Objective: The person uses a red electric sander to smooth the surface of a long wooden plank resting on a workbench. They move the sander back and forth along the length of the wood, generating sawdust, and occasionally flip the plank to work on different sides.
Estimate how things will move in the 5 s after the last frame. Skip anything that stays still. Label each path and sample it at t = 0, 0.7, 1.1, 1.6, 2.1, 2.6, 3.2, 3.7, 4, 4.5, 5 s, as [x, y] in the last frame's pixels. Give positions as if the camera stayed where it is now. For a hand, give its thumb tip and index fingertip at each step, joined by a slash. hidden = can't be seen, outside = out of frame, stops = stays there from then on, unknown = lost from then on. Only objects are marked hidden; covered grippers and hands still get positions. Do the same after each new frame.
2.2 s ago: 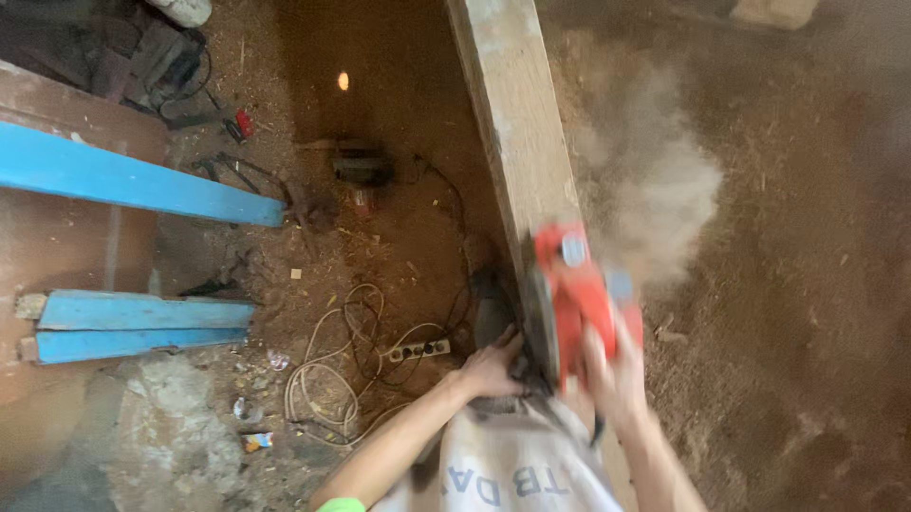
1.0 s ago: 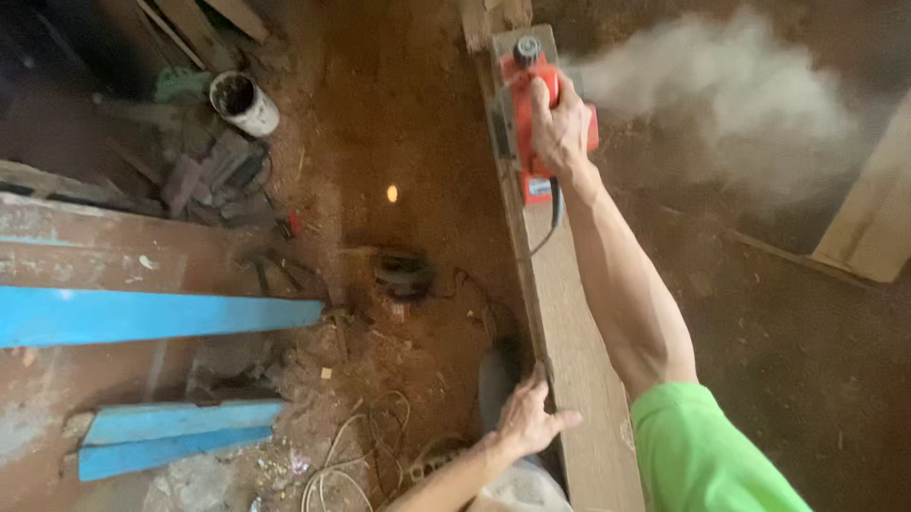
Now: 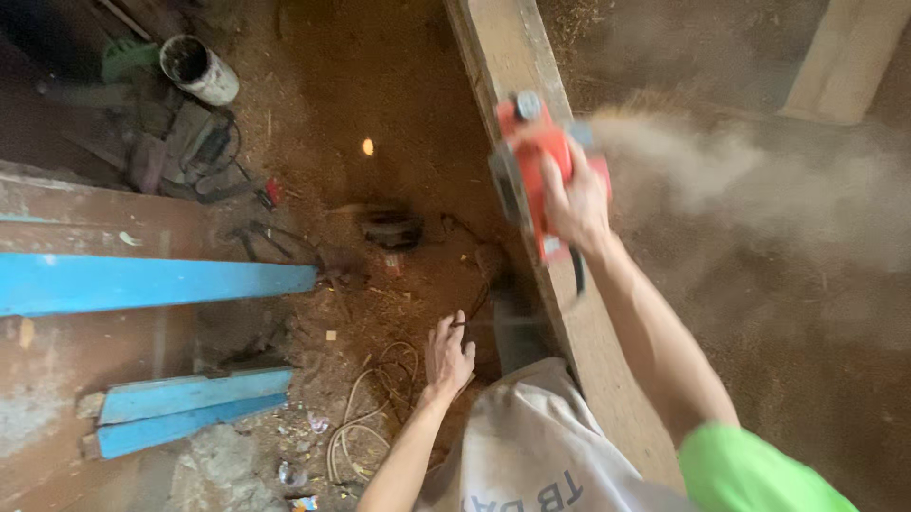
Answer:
red electric planer: [545, 174] [617, 332] [584, 241] [495, 5] outside [575, 205] [517, 84] [475, 28] [560, 183] [518, 107] [445, 3]
black power cord: [520, 320] [543, 396] [549, 349] [510, 157] [462, 105] [600, 317] [525, 199] [488, 143] [593, 293] [549, 216] [484, 121]
left hand: [472, 346]/[458, 310] [501, 364]/[478, 307] [543, 314]/[509, 250] [544, 265]/[526, 239] [544, 267]/[515, 229] [565, 335]/[545, 279] [549, 240]/[521, 218] [544, 250]/[499, 222] [557, 332]/[540, 264] [562, 255]/[523, 209] [563, 216]/[504, 200]
right hand: [549, 161]/[558, 135] [629, 357]/[645, 323] [598, 242]/[603, 220] outside outside [596, 209]/[599, 182] [526, 57]/[526, 46] outside [575, 185]/[571, 159] [525, 95]/[527, 78] outside

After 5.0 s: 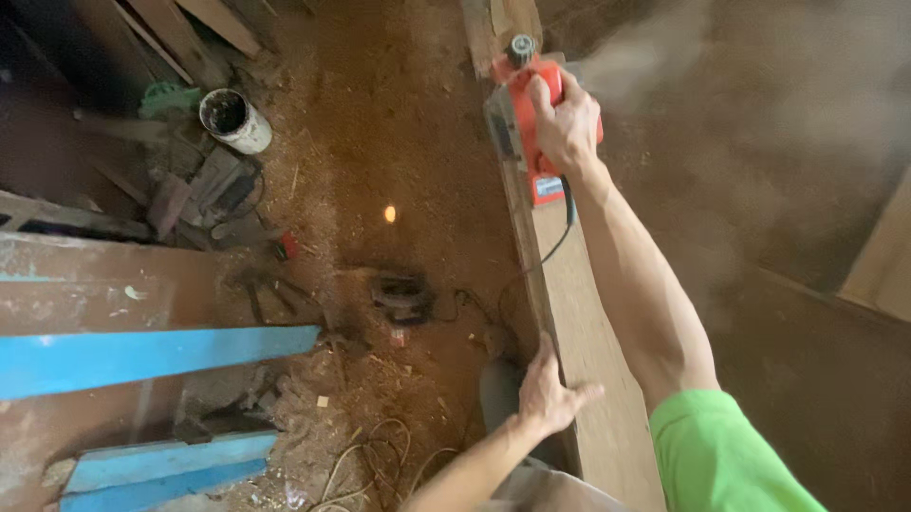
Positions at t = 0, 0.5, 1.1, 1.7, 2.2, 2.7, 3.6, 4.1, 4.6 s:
red electric planer: [538, 122] [534, 87] [627, 405] [636, 286] outside [643, 491] outside outside outside
black power cord: [545, 259] [518, 231] outside [606, 431] outside outside outside outside outside
left hand: [605, 388]/[542, 332] [597, 400]/[536, 344] outside/[578, 438] [565, 499]/[550, 443] [553, 430]/[547, 402] [566, 434]/[554, 398] [548, 510]/[533, 465] outside/[537, 499] outside/[553, 483]
right hand: [537, 79]/[546, 69] [530, 47]/[538, 35] [650, 422]/[658, 381] [648, 271]/[665, 240] outside [663, 508]/[681, 468] outside outside outside/[686, 478]

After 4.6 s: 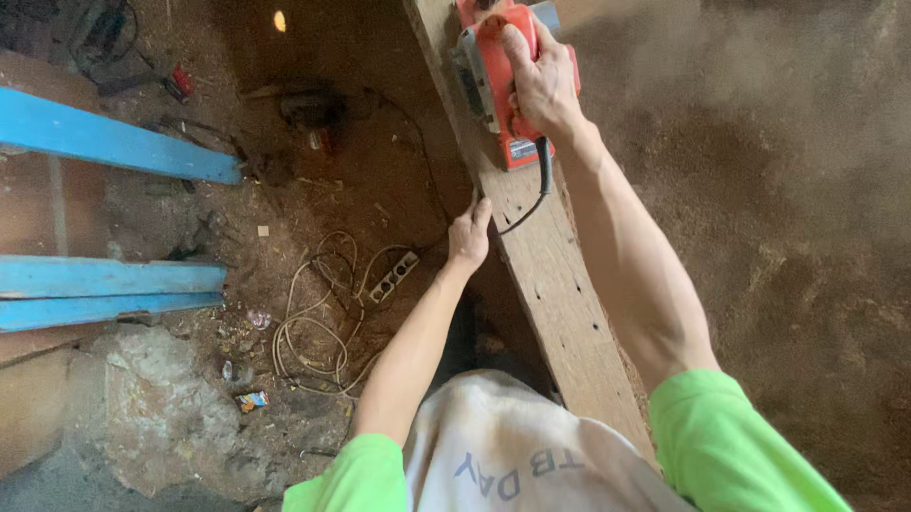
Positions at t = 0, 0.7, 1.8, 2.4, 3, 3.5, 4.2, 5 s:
red electric planer: [512, 74] [531, 296] [459, 50] [549, 343] [526, 159] [613, 379] [637, 472] [639, 421]
black power cord: [518, 223] [575, 421] [449, 226] [488, 428] [478, 305] [514, 453] outside [591, 458]
left hand: [487, 203]/[482, 196] [484, 312]/[478, 299] [333, 289]/[351, 302] [393, 306]/[406, 323] [373, 369]/[389, 384] [404, 396]/[399, 386] [577, 486]/[563, 448] [544, 501]/[532, 474]
right hand: [509, 32]/[506, 14] [547, 312]/[544, 278] outside/[456, 10] [567, 371]/[573, 327] [528, 121]/[535, 116] [636, 390]/[644, 344] [661, 500]/[660, 455] [656, 413]/[641, 389]

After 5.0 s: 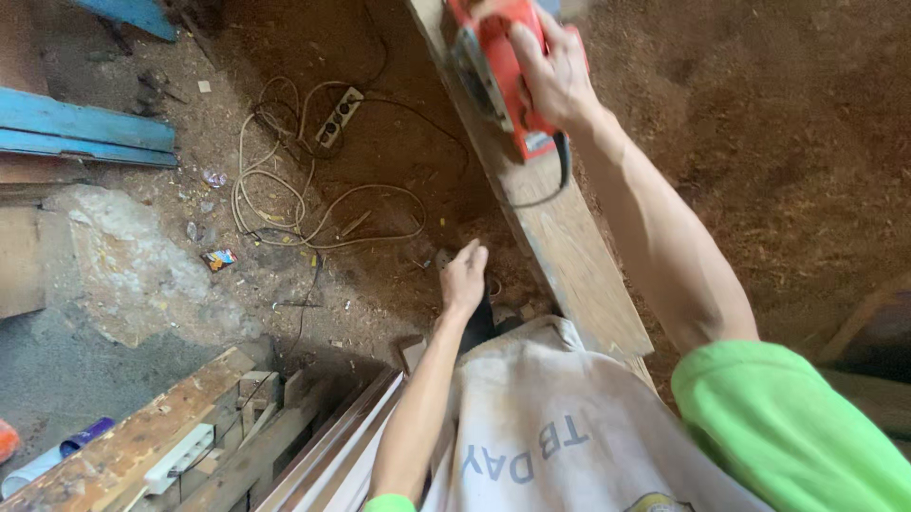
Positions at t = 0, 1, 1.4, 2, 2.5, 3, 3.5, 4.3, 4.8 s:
red electric planer: [512, 68] [684, 321] [630, 297] [635, 310] [620, 318] [620, 327] [614, 328] [636, 345] [696, 333]
long wooden plank: [544, 199] [480, 144] [443, 124] [358, 159] [441, 209] [538, 361] [706, 377] [687, 340] [514, 192]
black power cord: [524, 206] [590, 393] [407, 240] [511, 331] [588, 396] [569, 397] [558, 395] [534, 373] [501, 320]
left hand: [482, 248]/[475, 239] [590, 263]/[513, 226] [547, 299]/[471, 288] [448, 365]/[452, 347] [512, 366]/[509, 331] outside/[484, 430] outside/[640, 422] [634, 418]/[625, 313] [556, 286]/[531, 269]
right hand: [519, 41]/[508, 31] [706, 317]/[685, 328] [633, 303]/[623, 298] [619, 320]/[617, 316] [597, 307]/[599, 314] [590, 311]/[593, 325] [595, 313]/[583, 308] [647, 317]/[625, 310] [720, 332]/[695, 328]

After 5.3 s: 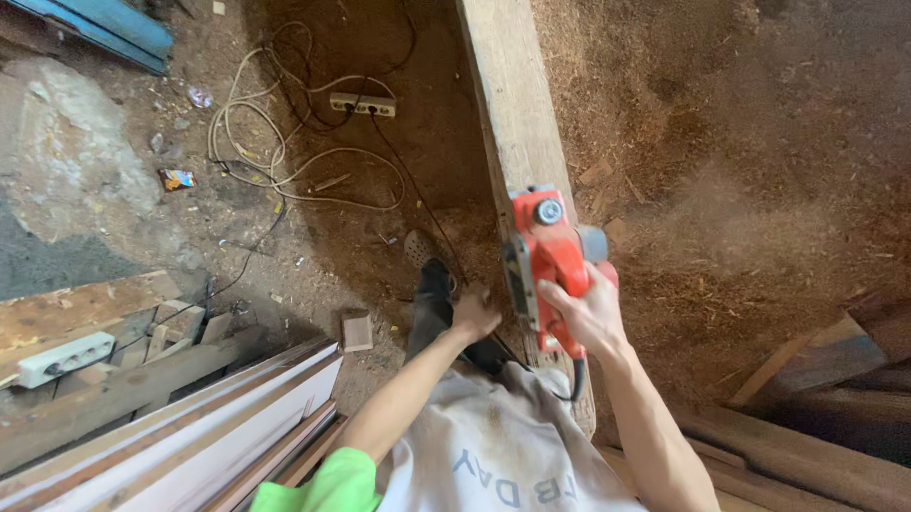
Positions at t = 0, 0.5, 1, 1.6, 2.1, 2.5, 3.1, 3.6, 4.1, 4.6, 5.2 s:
red electric planer: [555, 270] [487, 57] [475, 16] [537, 277] [505, 99] [567, 341] [514, 110] [548, 264] [496, 27] outside outside
black power cord: [520, 363] [511, 249] [460, 210] [466, 386] [458, 266] [482, 398] [468, 278] [458, 374] [481, 189] outside outside
left hand: [498, 313]/[487, 292] [475, 296]/[470, 282] [383, 280]/[381, 293] [390, 296]/[390, 309] [361, 287]/[378, 293] [414, 282]/[421, 288] [369, 311]/[383, 324] [377, 288]/[349, 295] [506, 190]/[471, 175] [507, 40]/[461, 46] [501, 62]/[458, 69]
right hand: [545, 284]/[555, 278] [488, 38]/[485, 37] outside [553, 304]/[557, 270] [504, 71]/[497, 51] [573, 383]/[593, 337] [506, 78]/[524, 47] [550, 283]/[570, 248] [489, 0]/outside outside outside

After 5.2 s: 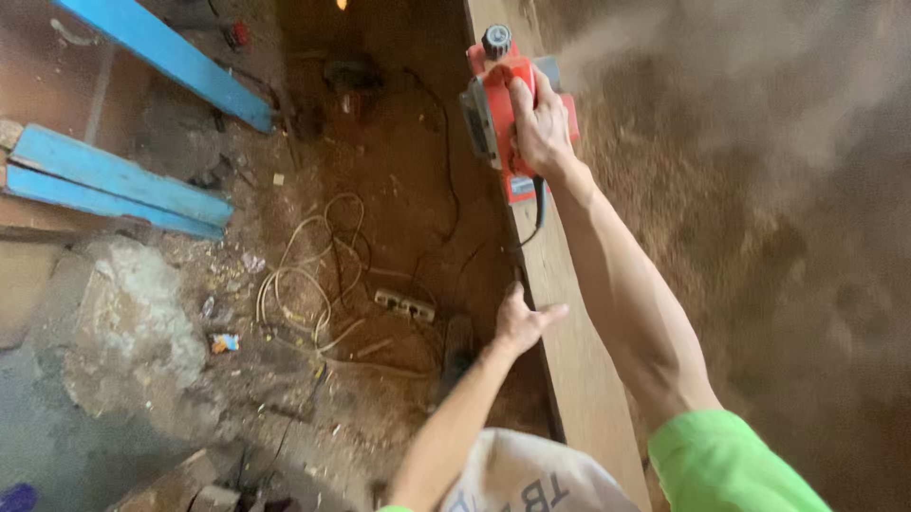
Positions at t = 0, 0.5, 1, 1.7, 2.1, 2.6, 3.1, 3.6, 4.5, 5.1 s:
red electric planer: [515, 117] [561, 399] [557, 207] [624, 353] [581, 114] outside [547, 133] [506, 3] outside [533, 120]
black power cord: [515, 247] [492, 452] [506, 332] [525, 398] [558, 259] [526, 78] [571, 244] [530, 118] [516, 49] [556, 230]
left hand: [564, 308]/[512, 285] [441, 359]/[451, 366] [392, 354]/[396, 361] [537, 377]/[521, 306] [564, 226]/[514, 191] [587, 194]/[524, 186] [566, 291]/[561, 246] [546, 151]/[515, 147] [583, 132]/[527, 141] [531, 290]/[504, 225]
right hand: [518, 82]/[521, 66] [572, 435]/[581, 394] [562, 186]/[578, 157] [635, 374]/[644, 338] [589, 92]/[593, 75] outside [563, 133]/[559, 108] outside outside [549, 113]/[537, 95]

